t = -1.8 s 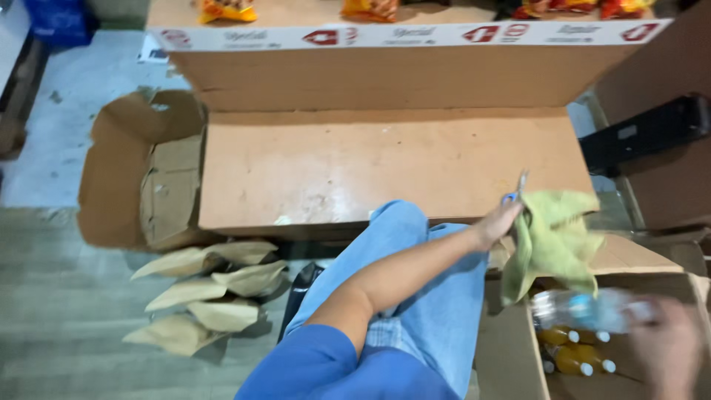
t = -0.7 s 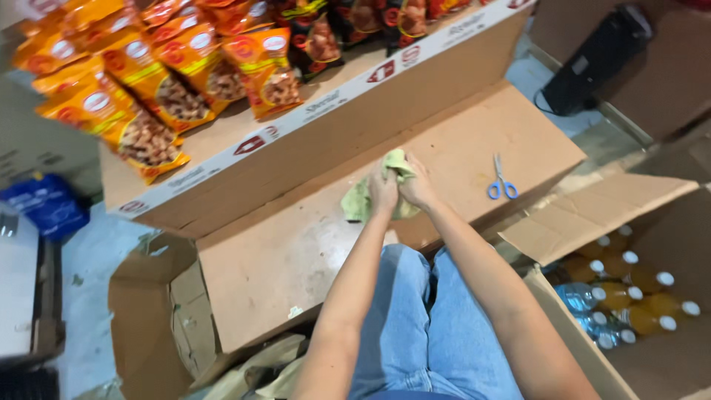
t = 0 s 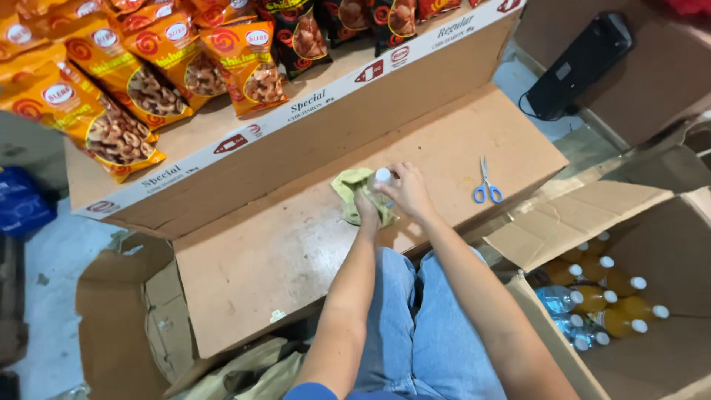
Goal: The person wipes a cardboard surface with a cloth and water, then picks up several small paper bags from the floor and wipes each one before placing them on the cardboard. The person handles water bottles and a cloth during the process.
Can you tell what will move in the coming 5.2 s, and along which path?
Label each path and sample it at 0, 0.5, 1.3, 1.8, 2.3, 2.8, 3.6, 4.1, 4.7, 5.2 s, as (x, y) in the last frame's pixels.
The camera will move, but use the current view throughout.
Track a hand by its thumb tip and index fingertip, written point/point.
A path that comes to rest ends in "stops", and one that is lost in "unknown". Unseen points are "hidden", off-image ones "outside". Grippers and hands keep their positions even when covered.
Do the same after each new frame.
yellow-green cloth: (355, 192) (359, 187) (372, 187) (370, 191) (374, 188) (377, 187) (378, 191) (378, 191) (387, 190) (540, 206)
clear water bottle with blue label: (383, 189) (387, 205) (397, 211) (427, 202) (468, 128) (488, 74) stops
left hand: (358, 169)/(369, 164) (395, 167)/(405, 167) (410, 168)/(416, 179) (411, 173)/(400, 191) (412, 222)/(412, 195) (416, 226)/(416, 190) (413, 229)/(413, 197) (412, 230)/(412, 197) (419, 200)/(417, 189) (550, 196)/(529, 192)
right hand: (371, 187)/(379, 169) (389, 198)/(382, 179) (388, 209)/(383, 190) (432, 193)/(446, 183) (475, 103)/(494, 95) (492, 43)/(504, 33) (491, 53)/(503, 39) (496, 53)/(506, 24) (579, 277)/(577, 270) (583, 294)/(586, 283)

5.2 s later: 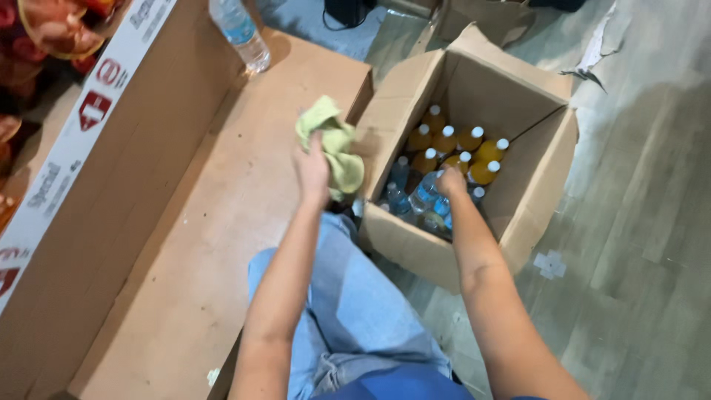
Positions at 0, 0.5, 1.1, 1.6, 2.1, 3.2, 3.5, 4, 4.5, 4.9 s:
yellow-green cloth: (331, 144) (379, 168) (383, 176) (231, 141) (147, 207) (177, 218) (173, 218) (191, 212) (208, 209) (210, 212)
clear water bottle with blue label: (428, 192) (427, 208) (429, 194) (303, 169) hidden (223, 209) (243, 187) (233, 211) (250, 209) (292, 182)
left hand: (327, 133)/(320, 136) (427, 173)/(416, 176) (425, 156)/(421, 155) (229, 168)/(213, 130) (125, 172)/(128, 159) (199, 183)/(186, 174) (202, 183)/(191, 174) (205, 203)/(225, 201) (232, 183)/(250, 185) (238, 188)/(232, 188)
right hand: (435, 179)/(436, 166) (435, 186)/(432, 173) (420, 167)/(420, 161) (261, 151)/(258, 135) (114, 195)/(132, 177) (190, 216)/(172, 196) (209, 196)/(199, 171) (191, 224)/(184, 199) (213, 219)/(205, 199) (272, 145)/(281, 143)

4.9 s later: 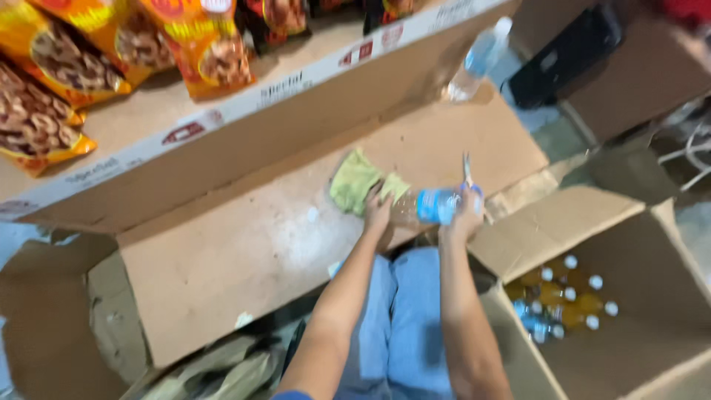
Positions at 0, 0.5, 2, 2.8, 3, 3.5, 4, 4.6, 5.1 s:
yellow-green cloth: (359, 183) (356, 173) (363, 174) (482, 230) (499, 243) (509, 239) (514, 239) (476, 224) (355, 169)
clear water bottle with blue label: (433, 207) (434, 181) (494, 92) stops
clear water bottle with blue label: hidden hidden hidden (491, 296) hidden hidden hidden (548, 309) (404, 201)
left hand: (402, 184)/(387, 176) (392, 168)/(386, 180) (385, 166)/(372, 171) (535, 239)/(519, 227) (562, 282)/(557, 264) (543, 278)/(553, 265) (554, 280)/(565, 266) (500, 214)/(490, 218) (387, 164)/(389, 159)
right hand: (472, 178)/(479, 181) (466, 153)/(471, 153) (532, 51)/(553, 37) (547, 303)/(540, 298) (549, 310)/(548, 306) (484, 280)/(482, 267) (492, 280)/(491, 277) (557, 320)/(567, 300) (400, 199)/(409, 180)

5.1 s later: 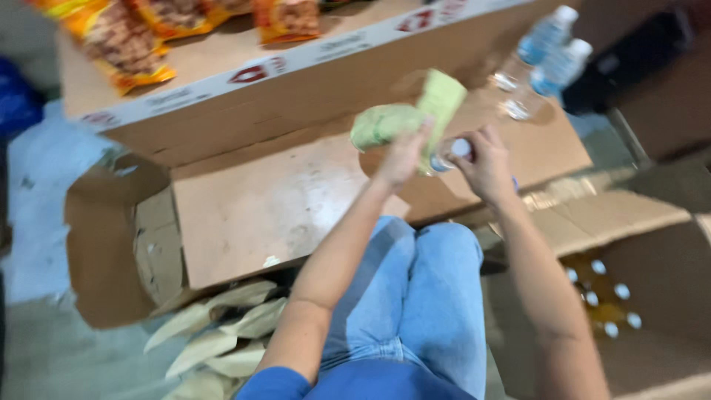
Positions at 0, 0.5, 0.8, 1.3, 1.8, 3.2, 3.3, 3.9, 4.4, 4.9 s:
yellow-green cloth: (409, 117) (341, 142) (335, 139) (342, 137) (356, 127) (352, 122) (353, 122) (369, 126) (361, 129) (362, 130)
clear water bottle with blue label: (448, 156) (395, 149) (380, 154) (387, 159) (386, 164) hidden hidden (448, 118) (487, 53) (505, 61)
left hand: (440, 112)/(440, 114) (392, 122)/(388, 118) (382, 122)/(390, 137) (392, 122)/(400, 134) (405, 122)/(414, 132) (415, 136)/(419, 123) (409, 132)/(412, 126) (408, 134)/(418, 130) (395, 152)/(389, 132) (378, 174)/(376, 150)
right hand: (444, 154)/(456, 136) (391, 145)/(391, 139) (381, 156)/(382, 135) (389, 161)/(392, 144) (389, 169)/(394, 146) (393, 172)/(396, 161) (386, 169)/(396, 152) (431, 112)/(460, 93) (480, 44)/(523, 18) (453, 111)/(457, 107)

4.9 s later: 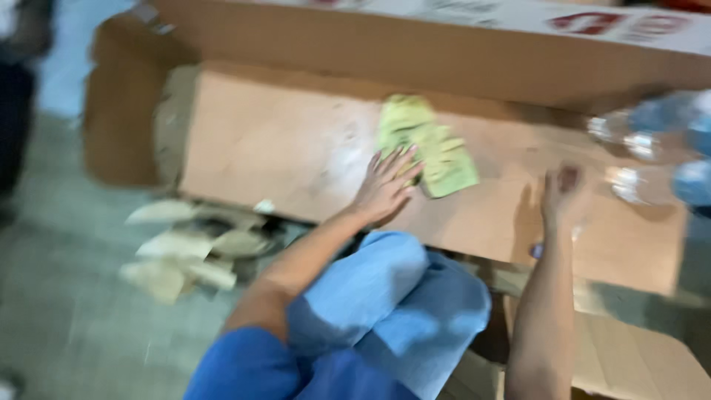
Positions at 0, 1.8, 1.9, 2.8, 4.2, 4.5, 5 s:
yellow-green cloth: (425, 144) (385, 181) (385, 181) (385, 181) (299, 186) (298, 182) (281, 203)
small brown paper bag: (239, 243) (239, 243) (239, 243) (239, 243) (223, 244) (224, 245) (207, 258)
left hand: (419, 193)/(432, 166) (251, 345)/(256, 334) (256, 342)/(260, 332) (220, 315)/(234, 315) (227, 249)/(231, 252) (221, 244)/(229, 246) (200, 262)/(216, 268)

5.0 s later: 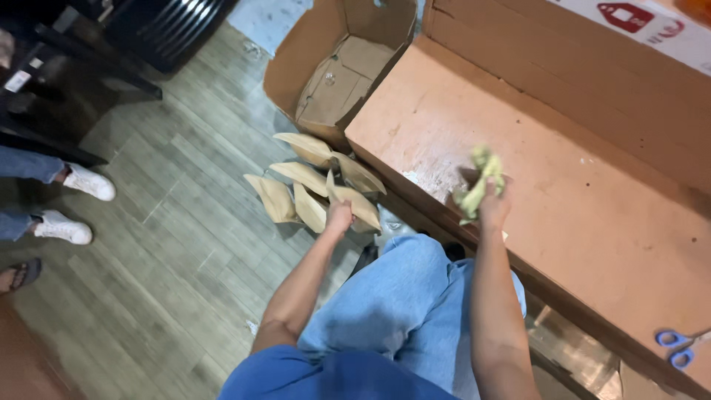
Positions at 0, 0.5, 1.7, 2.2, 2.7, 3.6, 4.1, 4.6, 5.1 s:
yellow-green cloth: (481, 183) (502, 195) (526, 159) (501, 156) (493, 181) (520, 172) (517, 199) (528, 196) (530, 184)
small brown paper bag: (353, 203) (444, 179) (502, 166) (507, 175) (496, 213) (534, 147) (539, 164) (534, 166) (531, 153)
left hand: (350, 203)/(357, 215) (433, 150)/(420, 159) (488, 155)/(473, 158) (499, 134)/(492, 146) (492, 142)/(514, 129) (501, 152)/(481, 163) (483, 184)/(480, 165) (475, 186)/(469, 169) (485, 177)/(469, 163)
right hand: (494, 172)/(507, 167) (515, 185)/(519, 175) (492, 158)/(506, 151) (496, 147)/(523, 137) (482, 184)/(491, 145) (500, 165)/(535, 167) (511, 186)/(531, 176) (527, 190)/(547, 190) (514, 200)/(546, 195)

